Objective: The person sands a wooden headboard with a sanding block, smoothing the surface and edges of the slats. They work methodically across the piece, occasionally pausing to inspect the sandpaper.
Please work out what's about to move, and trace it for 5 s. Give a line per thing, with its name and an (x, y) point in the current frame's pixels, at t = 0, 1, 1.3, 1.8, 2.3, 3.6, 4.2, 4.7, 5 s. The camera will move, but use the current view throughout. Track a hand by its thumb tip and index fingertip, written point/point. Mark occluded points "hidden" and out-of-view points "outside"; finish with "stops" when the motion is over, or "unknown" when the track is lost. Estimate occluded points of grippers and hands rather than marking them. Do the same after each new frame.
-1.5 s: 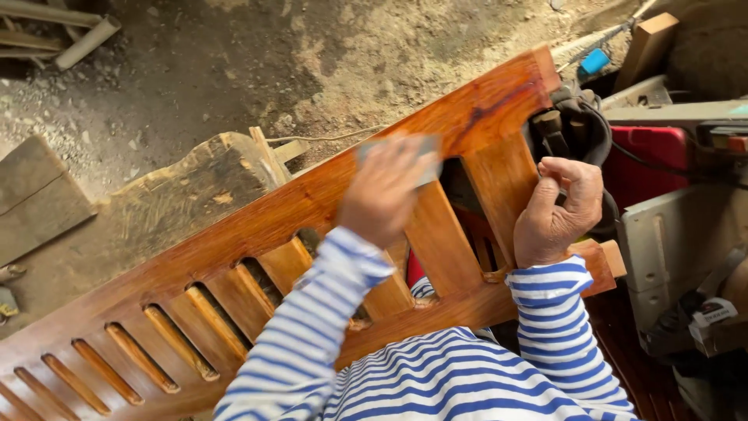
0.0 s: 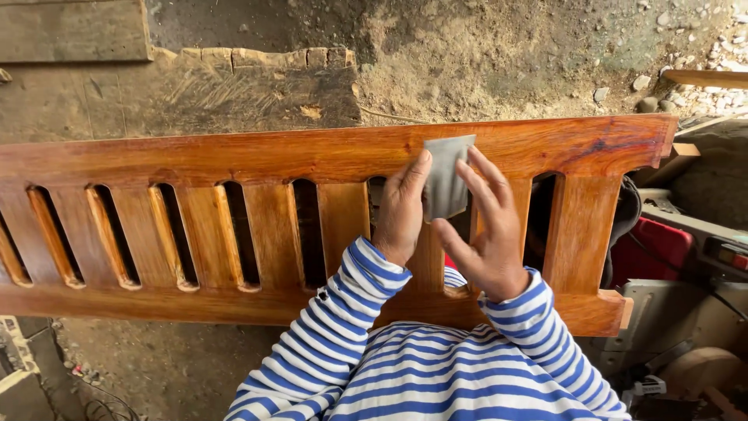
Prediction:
gray folded sandpaper: (446, 177) (530, 137) (523, 160) (477, 127) (508, 105) (438, 131) (652, 124) (390, 159) (640, 123)
left hand: (431, 153)/(448, 152) (213, 186)/(186, 168) (233, 186)/(197, 166) (241, 185)/(200, 168) (241, 186)/(199, 170) (233, 183)/(197, 166) (228, 182)/(197, 165) (229, 185)/(198, 168) (232, 185)/(202, 169)
right hand: (434, 218)/(460, 163) (538, 159)/(528, 135) (515, 147)/(524, 148) (464, 96)/(476, 110) (504, 70)/(517, 83) (424, 110)/(440, 110) (672, 93)/(673, 94) (372, 136)/(389, 138) (647, 93)/(654, 91)

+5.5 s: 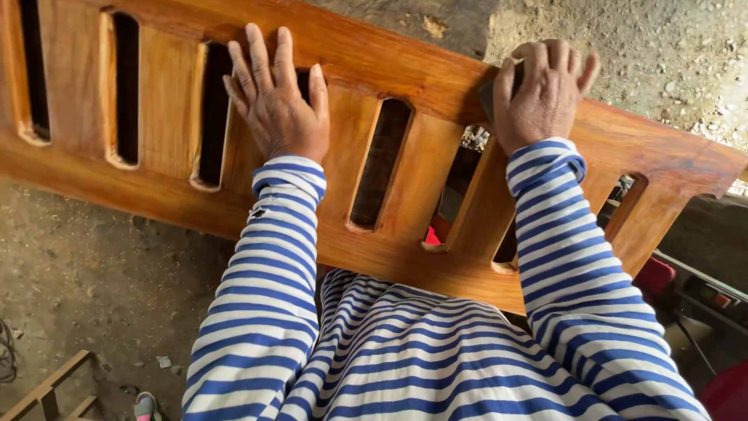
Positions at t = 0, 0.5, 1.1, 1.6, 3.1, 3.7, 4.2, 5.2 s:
gray folded sandpaper: (512, 94) (482, 167) (463, 126) (376, 57) (644, 139) (658, 150) (638, 154) (552, 141)
left hand: (315, 68)/(282, 31) (468, 163)/(457, 119) (465, 66)/(451, 83) (421, 22)/(439, 17) (686, 135)/(747, 133) (693, 149)/(718, 155) (680, 141)/(703, 143) (585, 119)/(605, 121)
right hand: (510, 59)/(520, 64) (500, 130)/(515, 139) (539, 151)/(550, 156) unknown

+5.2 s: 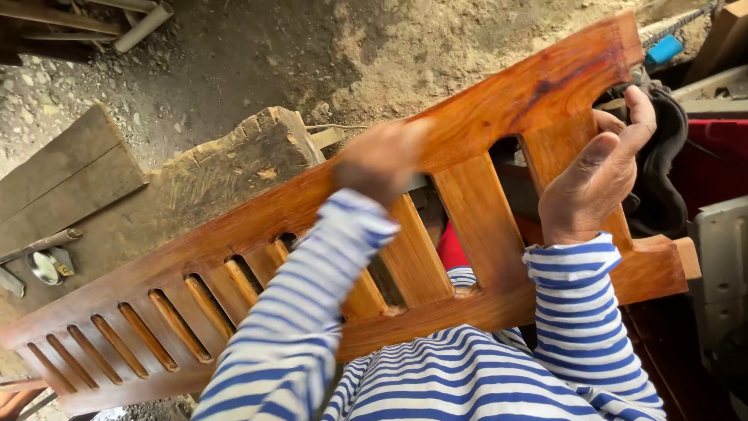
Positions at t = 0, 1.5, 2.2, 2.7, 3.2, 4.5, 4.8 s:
gray folded sandpaper: (392, 175) (236, 217) (293, 194) (172, 256) (270, 221) (227, 239) (264, 221)
left hand: (404, 137)/(423, 122) (229, 179)/(236, 164) (297, 159)/(295, 146) (162, 224)/(163, 215) (270, 189)/(270, 183) (244, 210)/(251, 210) (286, 197)/(291, 194)
right hand: (613, 144)/(635, 91) (582, 148)/(595, 106) (360, 237)/(375, 207) (363, 226)/(386, 200) (357, 219)/(372, 205) (363, 219)/(382, 198) (365, 217)/(384, 196)

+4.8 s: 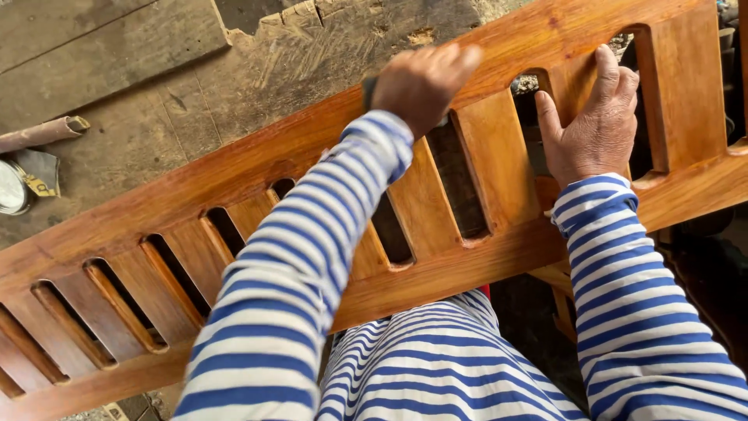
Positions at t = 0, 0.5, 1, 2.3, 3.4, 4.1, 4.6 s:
gray folded sandpaper: (400, 101) (323, 123) (208, 268) (475, 301) (494, 369) (498, 338) (466, 233)
left hand: (443, 64)/(463, 53) (346, 83)/(357, 61) (150, 238)/(146, 223) (390, 292)/(361, 261) (333, 184)/(296, 131) (383, 175)/(369, 125) (165, 216)/(116, 204)
right hand: (540, 94)/(602, 48) (544, 89)/(601, 47) (550, 106)/(580, 87) (497, 305)/(489, 298) (502, 371)/(493, 378) (497, 345)/(506, 344) (473, 215)/(479, 211)

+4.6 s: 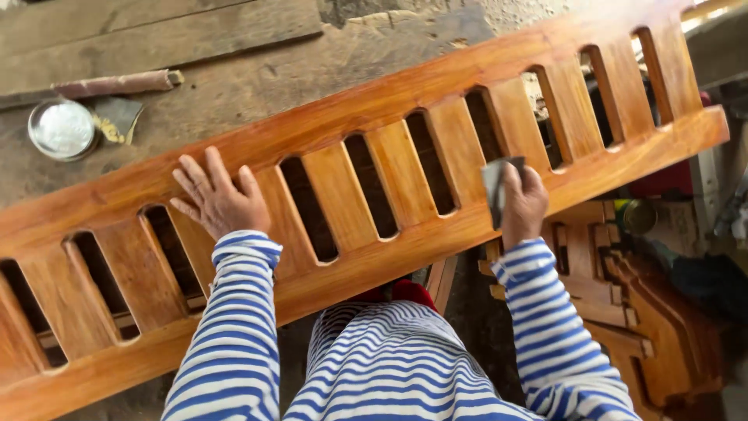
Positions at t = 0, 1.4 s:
gray folded sandpaper: (501, 189) (405, 93)
right hand: (508, 171)/(510, 172) (397, 72)/(406, 84)

